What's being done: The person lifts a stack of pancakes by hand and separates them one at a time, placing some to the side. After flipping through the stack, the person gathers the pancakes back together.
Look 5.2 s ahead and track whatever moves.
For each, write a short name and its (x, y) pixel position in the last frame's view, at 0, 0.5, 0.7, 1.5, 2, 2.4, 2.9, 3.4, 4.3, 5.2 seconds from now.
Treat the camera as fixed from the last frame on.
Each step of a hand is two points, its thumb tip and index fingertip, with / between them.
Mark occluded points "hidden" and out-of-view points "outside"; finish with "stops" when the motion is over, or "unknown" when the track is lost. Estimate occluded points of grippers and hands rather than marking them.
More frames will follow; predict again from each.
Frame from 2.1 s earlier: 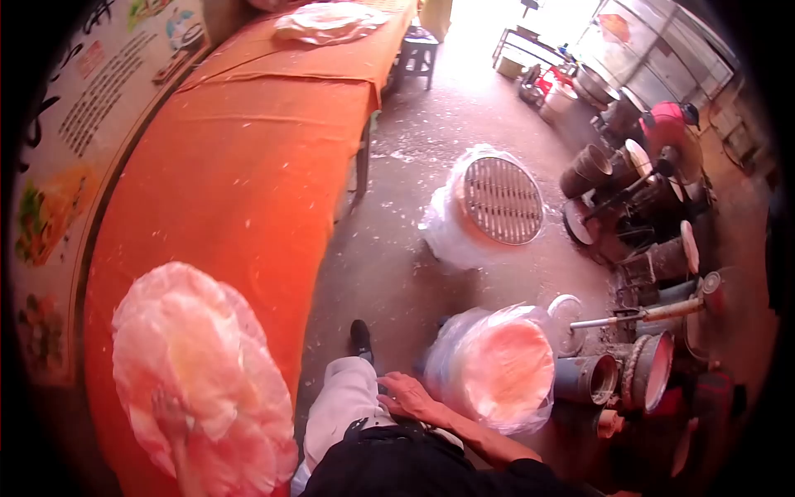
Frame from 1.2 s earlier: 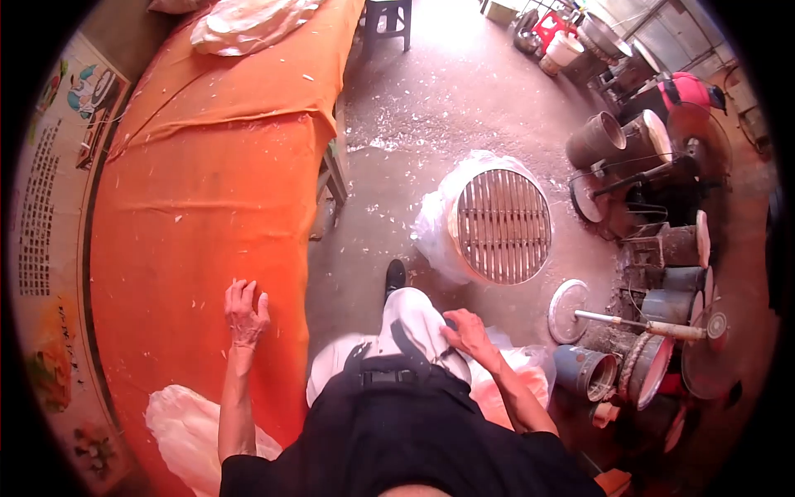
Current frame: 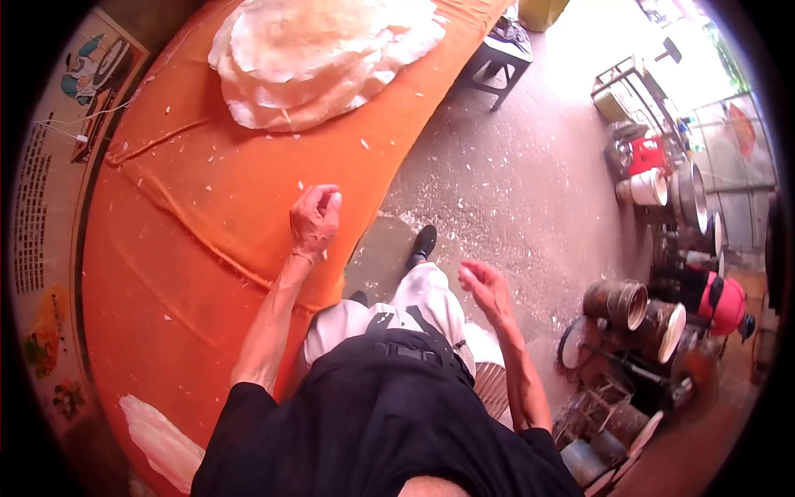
large stack of thin pancakes: (323, 52) (323, 52) (323, 52) (329, 38) (326, 36) (323, 32) (329, 50) (325, 47) (301, 36) (298, 52)
left hand: (335, 194)/(334, 191) (337, 176)/(336, 177) (335, 176)/(334, 174) (393, 104)/(390, 102) (322, 16)/(325, 7) outside (311, 15)/(312, 14) (347, 21)/(355, 22) outside outside
right hand: (464, 272)/(462, 263) (418, 62)/(399, 80) (409, 54)/(388, 73) (394, 21)/(377, 33) (396, 26)/(383, 32) (387, 21)/(380, 28) (381, 18)/(374, 27) (385, 13)/(379, 20) (363, 7)/(361, 9) (389, 13)/(386, 17)

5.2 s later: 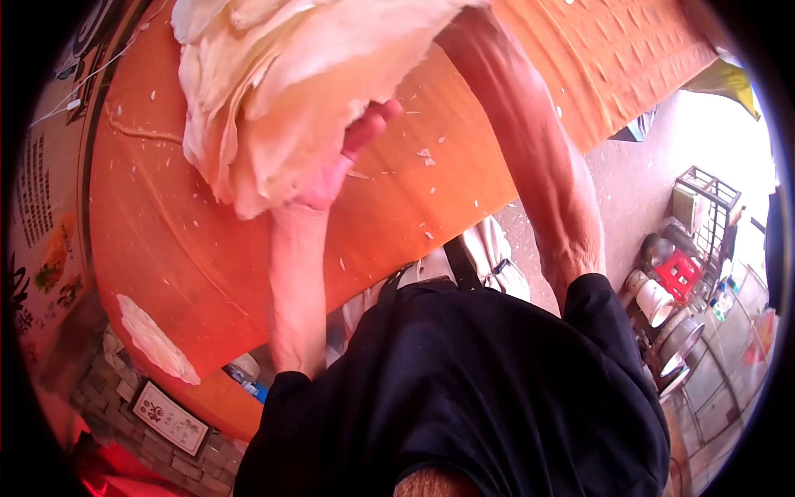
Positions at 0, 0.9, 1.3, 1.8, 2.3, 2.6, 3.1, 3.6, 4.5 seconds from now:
large stack of thin pancakes: (304, 68) (374, 57) (378, 77) (372, 87) (236, 137) (87, 198) (397, 48) stops
left hand: (305, 98)/(354, 73) (330, 177)/(342, 169) (332, 169)/(345, 163) (328, 161)/(340, 156) (264, 116)/(277, 101) unknown
right hand: (467, 71)/(459, 71) outside outside (267, 16)/outside (112, 181)/(113, 50) unknown

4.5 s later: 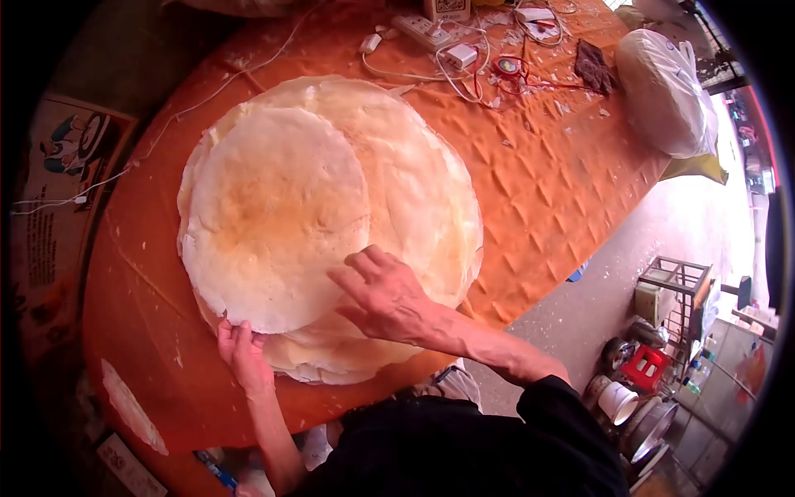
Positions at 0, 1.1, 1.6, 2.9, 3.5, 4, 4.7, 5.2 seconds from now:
round golden pancake batch: (276, 217) (284, 226) (296, 242) (345, 192) (315, 225) (262, 215) (348, 167) (307, 274)
left hand: (244, 323)/(235, 304) (284, 334)/(288, 322) (300, 328)/(304, 331) (273, 307)/(292, 280) (302, 300)/(306, 282) (268, 326)/(290, 317) (288, 329)/(297, 314) (262, 349)/(286, 326)
right hand: (348, 310)/(335, 273) (335, 295)/(325, 292) (350, 323)/(331, 306) (321, 160)/(304, 137) (415, 233)/(455, 199) (294, 262)/(275, 251) (219, 209)/(229, 176) (347, 340)/(341, 338)

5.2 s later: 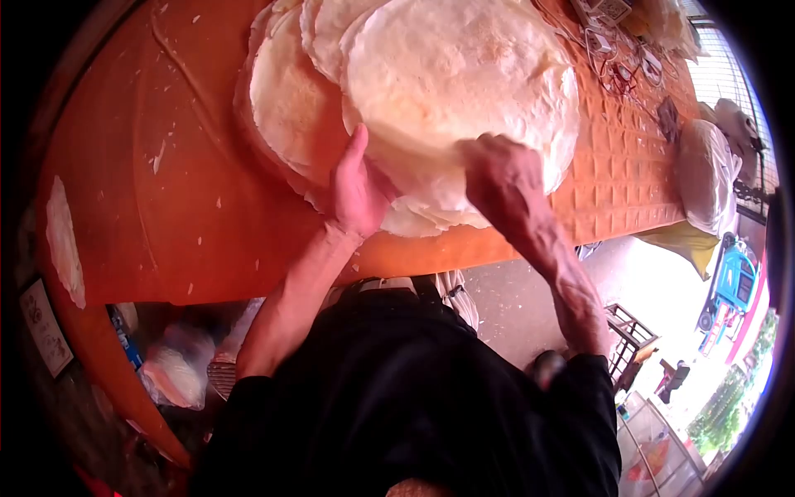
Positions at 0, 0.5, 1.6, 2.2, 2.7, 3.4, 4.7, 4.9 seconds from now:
round golden pancake batch: (457, 84) (451, 96) (425, 31) (412, 40) (430, 13) (584, 67) (447, 111) (440, 118)
left hand: (360, 126)/(399, 120) (383, 132)/(407, 123) (382, 93)/(392, 99) (367, 99)/(386, 100) (369, 113)/(378, 112) (352, 140)/(359, 143) (293, 142)/(321, 118) (318, 153)/(328, 134)
right hand: (477, 161)/(469, 158) (452, 187)/(446, 156) (453, 79)/(439, 73) (414, 110)/(418, 79) (450, 61)/(444, 49) unknown

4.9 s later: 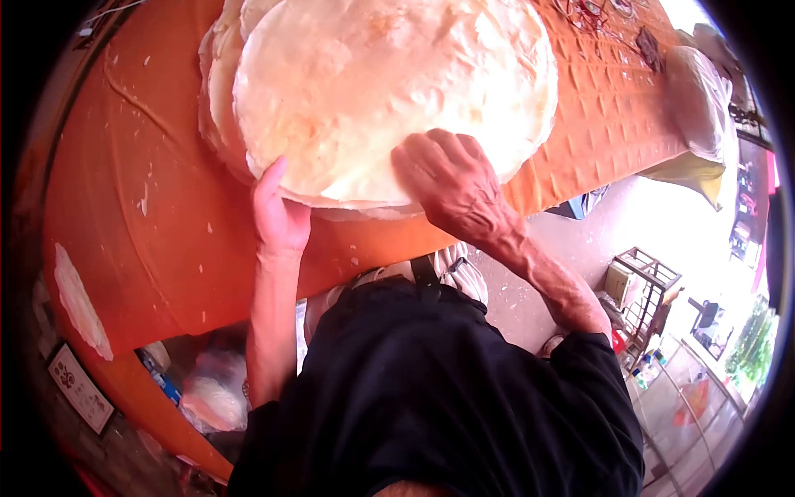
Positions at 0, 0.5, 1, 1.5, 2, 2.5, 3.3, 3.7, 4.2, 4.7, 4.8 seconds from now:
round golden pancake batch: (393, 93) (387, 30) (352, 26) (339, 7) (333, 7) (334, 9) (357, 6) (349, 23) (385, 82) (254, 122) (267, 117)
left hand: (279, 161)/(288, 139) (245, 122)/(265, 99) (278, 92)/(262, 88) (286, 73)/(292, 72) (274, 53)/(291, 44) (282, 49)/(287, 38) (340, 131)/(349, 117) (302, 159)/(327, 144) (304, 167)/(328, 150) (222, 169)/(239, 139) (206, 177)/(224, 144)
right hand: (417, 188)/(407, 152) outside/(412, 1) outside (380, 31)/(359, 31) (383, 34)/(377, 34) (373, 38)/(362, 34) outside (409, 82)/(409, 74) (351, 215)/(352, 168) (308, 205)/(324, 174) (331, 147)/(343, 118)

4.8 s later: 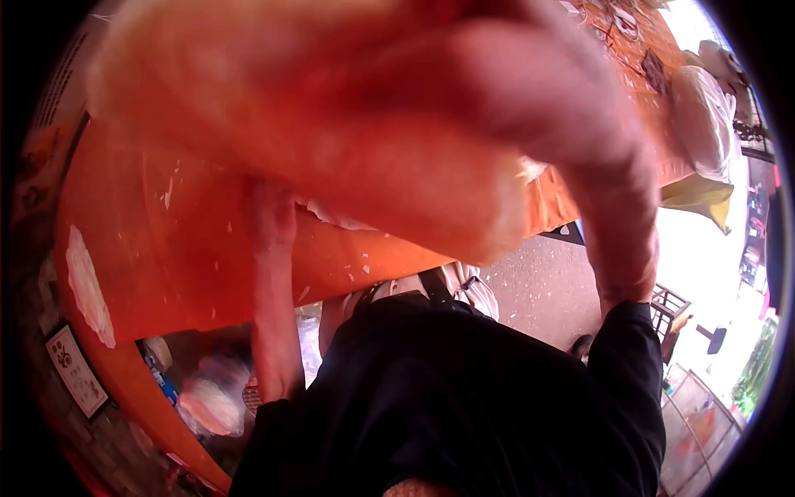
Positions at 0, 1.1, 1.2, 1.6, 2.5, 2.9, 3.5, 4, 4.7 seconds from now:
round golden pancake batch: (311, 118) (224, 189) (210, 202) (214, 222) stops
small pancake scrap: hidden hidden hidden hidden (532, 92) (472, 116) (201, 227) stops
thin round pale pancake: hidden (442, 80) (442, 80) (442, 80) (442, 80) (442, 80) (442, 80) (441, 53) (534, 42)
left hand: (236, 176)/(254, 148) (160, 263)/(159, 251) (158, 277)/(156, 267) (167, 294)/(161, 296) (406, 150)/(397, 139) (415, 138)/(408, 131) (413, 135)/(412, 129) (414, 139)/(415, 131) (397, 145)/(403, 140)
right hand: (366, 138)/(374, 122) (273, 108)/(277, 106) (248, 146)/(248, 140) (455, 118)/(465, 97) (533, 86)/(537, 83) (460, 98)/(466, 99) (337, 130)/(326, 96) (495, 31)/(491, 33) (587, 4)/outside

